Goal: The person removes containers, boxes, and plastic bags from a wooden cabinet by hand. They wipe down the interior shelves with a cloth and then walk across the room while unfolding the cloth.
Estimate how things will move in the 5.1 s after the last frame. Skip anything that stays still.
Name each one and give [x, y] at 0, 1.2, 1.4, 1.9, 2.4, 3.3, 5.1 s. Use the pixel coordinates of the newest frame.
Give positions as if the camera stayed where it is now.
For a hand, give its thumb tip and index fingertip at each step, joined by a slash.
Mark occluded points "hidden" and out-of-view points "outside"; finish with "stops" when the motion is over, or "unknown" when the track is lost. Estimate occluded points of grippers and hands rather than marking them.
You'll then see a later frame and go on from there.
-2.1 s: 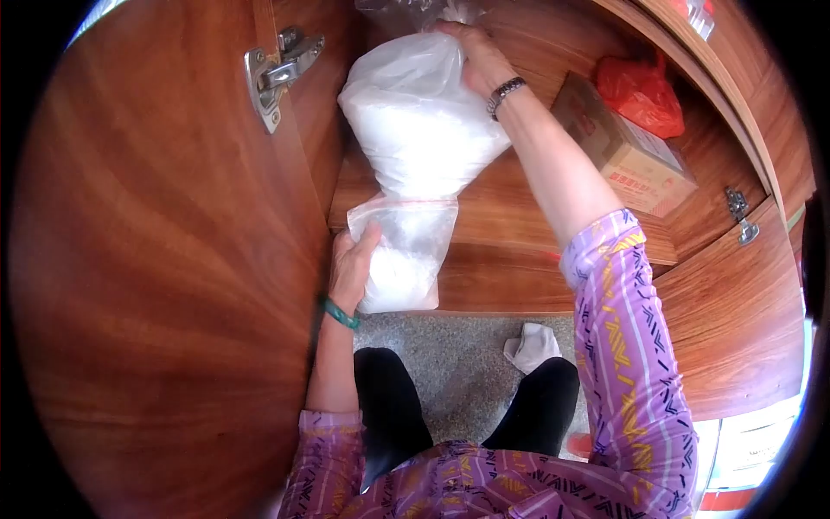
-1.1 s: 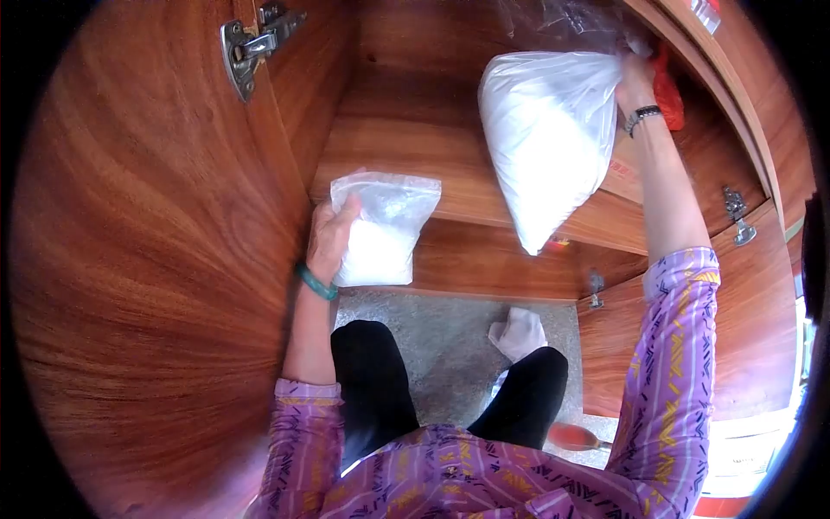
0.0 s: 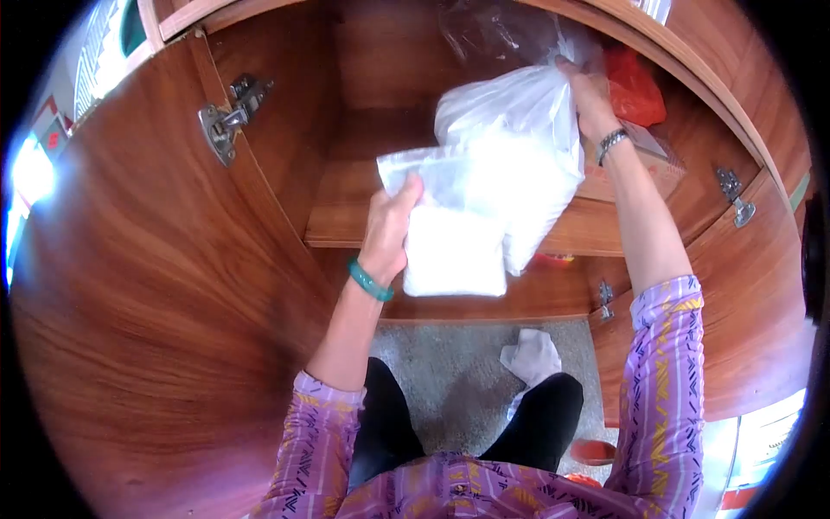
large tied plastic bag of white powder: [521, 156] [471, 134] stops
small zip bag of white powder: [450, 227] [404, 228] [424, 238] [477, 226] [416, 176] [384, 155] [398, 175]
left hand: [416, 176]/[435, 175] [371, 188]/[378, 198] [390, 199]/[394, 203] [446, 185]/[447, 194] [389, 138]/[385, 163] [411, 152]/[397, 154] [431, 152]/[415, 150]
right hand: [556, 59]/[565, 62] outside outside outside [391, 42]/[388, 45] [608, 504]/[612, 516] outside

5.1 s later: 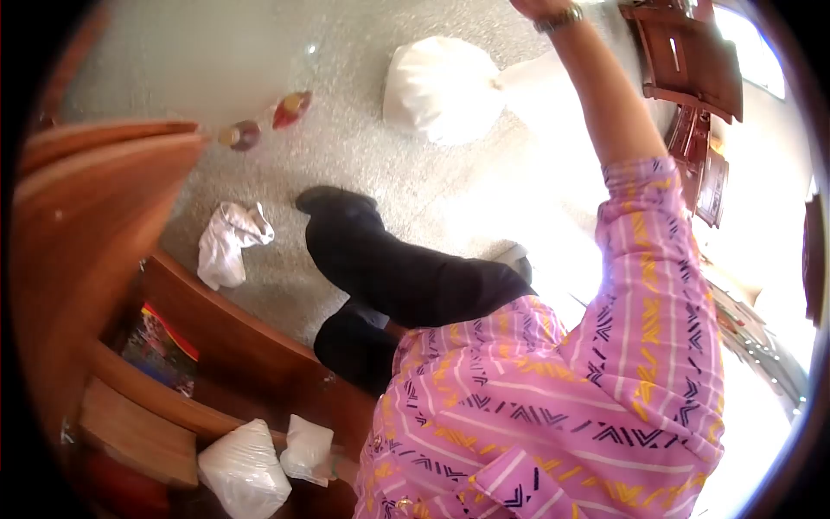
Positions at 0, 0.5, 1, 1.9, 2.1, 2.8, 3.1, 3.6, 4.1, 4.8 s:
small zip bag of white powder: [307, 450] [307, 455] [337, 451] [513, 379] [544, 375] [590, 326] [592, 318] [587, 275] [600, 272] [598, 266]
left hand: [282, 463]/[288, 462] [302, 485]/[298, 472] [347, 477]/[345, 461] [531, 390]/[531, 372] [559, 381]/[556, 364] [603, 329]/[598, 319] [608, 318]/[602, 310] [603, 276]/[597, 266] [616, 270]/[608, 264] [616, 266]/[608, 255]
right hand: outside [623, 66]/[575, 67] [513, 112]/[438, 132] [354, 511]/[379, 466] [437, 494]/[447, 452] [495, 518]/[469, 506] [539, 479]/[521, 486] [518, 464]/[502, 473] [514, 464]/[500, 470] [499, 465]/[486, 471]

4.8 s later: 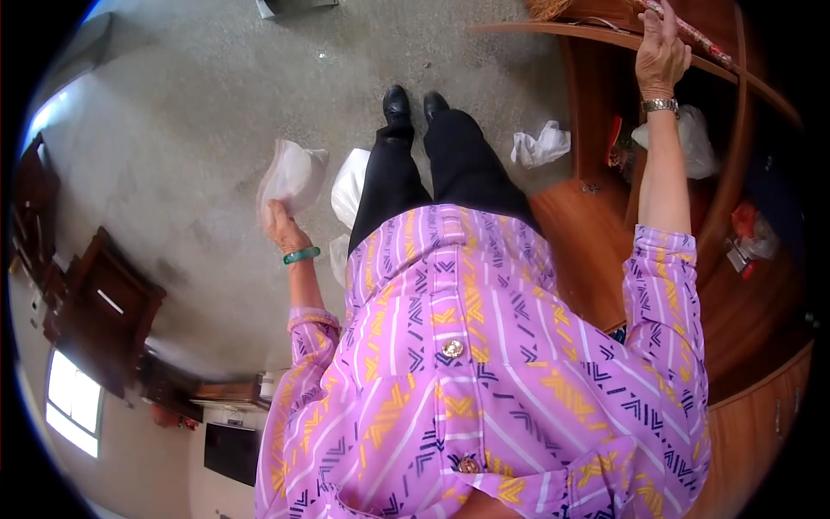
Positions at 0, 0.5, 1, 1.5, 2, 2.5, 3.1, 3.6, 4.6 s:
small zip bag of white powder: [293, 178] [292, 150] [292, 116] [273, 80] [269, 6] outside hidden hidden hidden
left hand: [273, 198]/[274, 190] [261, 173]/[270, 161] [263, 138]/[271, 128] [240, 103]/[252, 96] [213, 29]/[237, 20] outside unknown
right hand: [651, 16]/[664, 4] [633, 8]/outside [634, 17]/[630, 15] [660, 78]/[640, 69] [667, 101]/[665, 86] [662, 101]/[661, 91] [660, 99]/[673, 95] [670, 96]/[686, 102] [578, 170]/[571, 159]

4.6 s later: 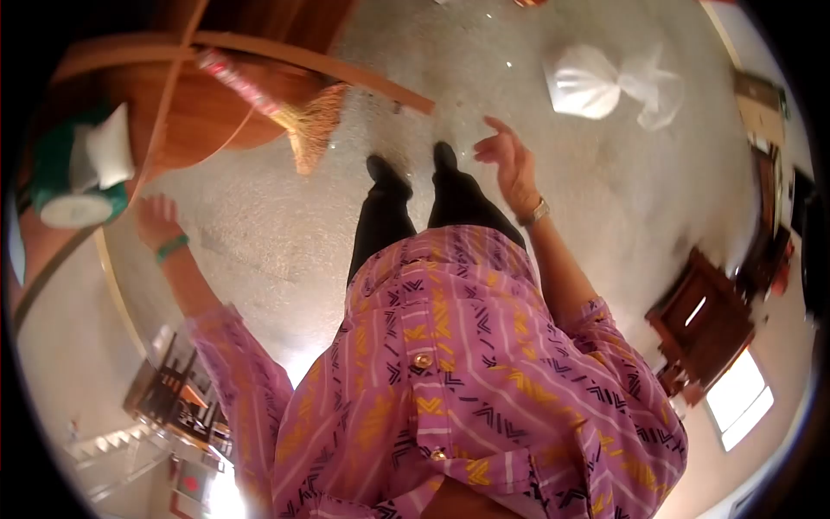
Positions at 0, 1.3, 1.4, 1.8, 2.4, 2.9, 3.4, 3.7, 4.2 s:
straw broom with red patterned handle: [279, 113] [404, 166] [444, 177] [505, 140] [494, 202] [487, 173] [501, 229] [516, 272] [577, 260]
left hand: [140, 204]/[145, 195] [431, 190]/[415, 164] [481, 217]/[467, 184] [536, 227]/[554, 194] [384, 159]/[371, 136] [294, 155]/[285, 134] [329, 195]/[321, 181] [334, 202]/[327, 188] [346, 136]/[322, 112]
right hand: [500, 137]/[487, 122] [470, 184]/[437, 198] [472, 178]/[438, 187] [533, 148]/[523, 151] [522, 251]/[512, 259] [503, 214]/[490, 217] [522, 268]/[511, 276] [553, 311]/[546, 316] [593, 289]/[578, 294]

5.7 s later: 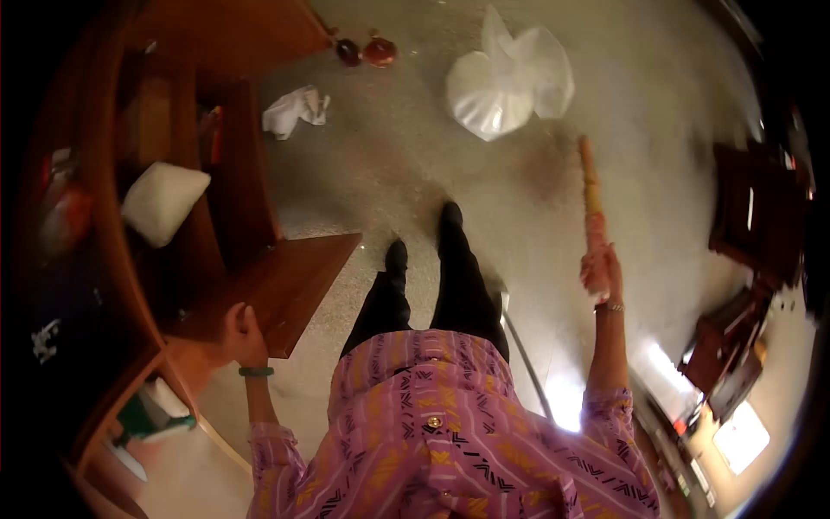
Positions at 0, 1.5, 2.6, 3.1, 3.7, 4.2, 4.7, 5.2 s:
large tied plastic bag of white powder: [162, 201] [162, 201] [162, 201] [162, 201] [163, 200] [168, 214] [179, 228] [177, 225]
straw broom with red patterned handle: [593, 208] outside outside stops
white cloth: [296, 112] [296, 112] [296, 112] [296, 112] [293, 116] [261, 126] [276, 122] [276, 122]
left hand: [248, 309]/[241, 305] [252, 223]/[243, 221] [260, 169]/[255, 168] [267, 148]/[255, 145] [134, 200]/[123, 233] [155, 245]/[151, 250] [161, 259]/[155, 267] [161, 251]/[161, 259]
right hand: [610, 242]/[592, 250] outside [295, 40]/[314, 45] [305, 118]/[311, 98] [318, 121]/[316, 115] [242, 117]/[242, 114] [258, 101]/[250, 109] [238, 107]/[234, 114]

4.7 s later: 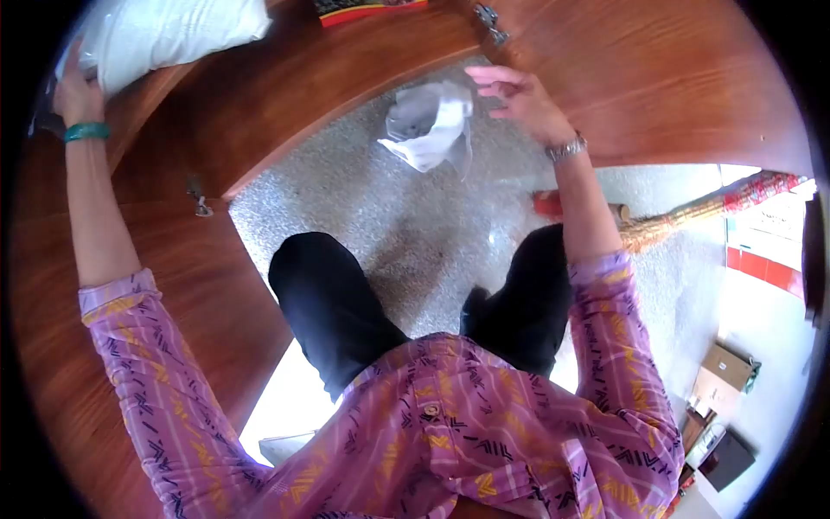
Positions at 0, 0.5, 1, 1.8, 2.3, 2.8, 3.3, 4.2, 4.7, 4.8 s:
large tied plastic bag of white powder: [169, 29] [168, 23] outside [183, 3] [219, 140] [417, 376] [408, 344] [506, 262] [628, 337] [655, 381]
right hand: [501, 105]/[476, 86] [492, 67]/[467, 55] [473, 85]/[461, 63] [240, 14]/outside [432, 50]/[451, 43] [647, 275]/[668, 173] [532, 304]/[563, 272] [565, 364]/[585, 339] [736, 420]/[732, 374] [755, 444]/[746, 417]

